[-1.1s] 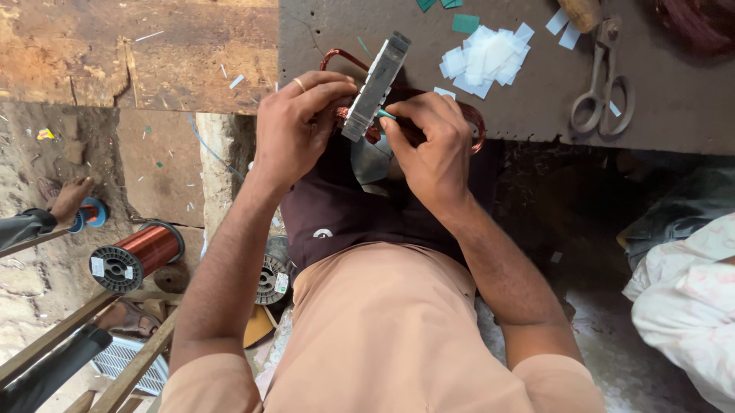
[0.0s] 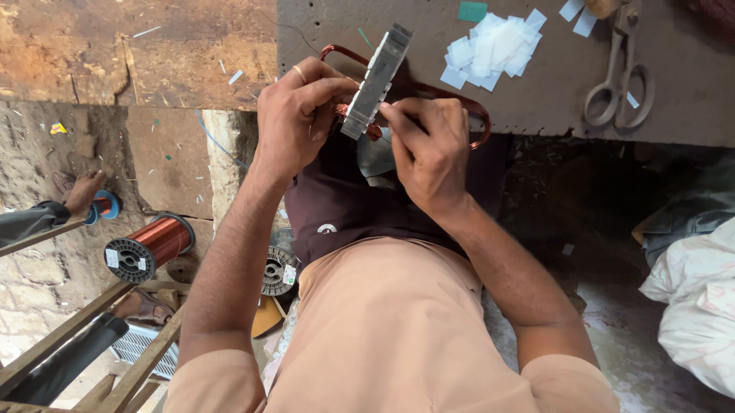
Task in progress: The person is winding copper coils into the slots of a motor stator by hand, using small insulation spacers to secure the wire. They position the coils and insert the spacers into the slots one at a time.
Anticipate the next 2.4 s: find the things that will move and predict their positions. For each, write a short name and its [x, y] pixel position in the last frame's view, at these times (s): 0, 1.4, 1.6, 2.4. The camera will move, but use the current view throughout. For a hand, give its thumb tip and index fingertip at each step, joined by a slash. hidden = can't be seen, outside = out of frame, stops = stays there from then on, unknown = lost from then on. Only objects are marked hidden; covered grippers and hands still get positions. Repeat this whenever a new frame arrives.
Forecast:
copper wire coil loop: [416, 89] [423, 120] [429, 120] [442, 130]
left hand: [328, 103]/[355, 84] [347, 46]/[349, 29] [358, 59]/[358, 43] [410, 85]/[400, 62]
right hand: [390, 123]/[383, 105] [493, 153]/[483, 149] [502, 167]/[492, 161] [515, 181]/[520, 173]

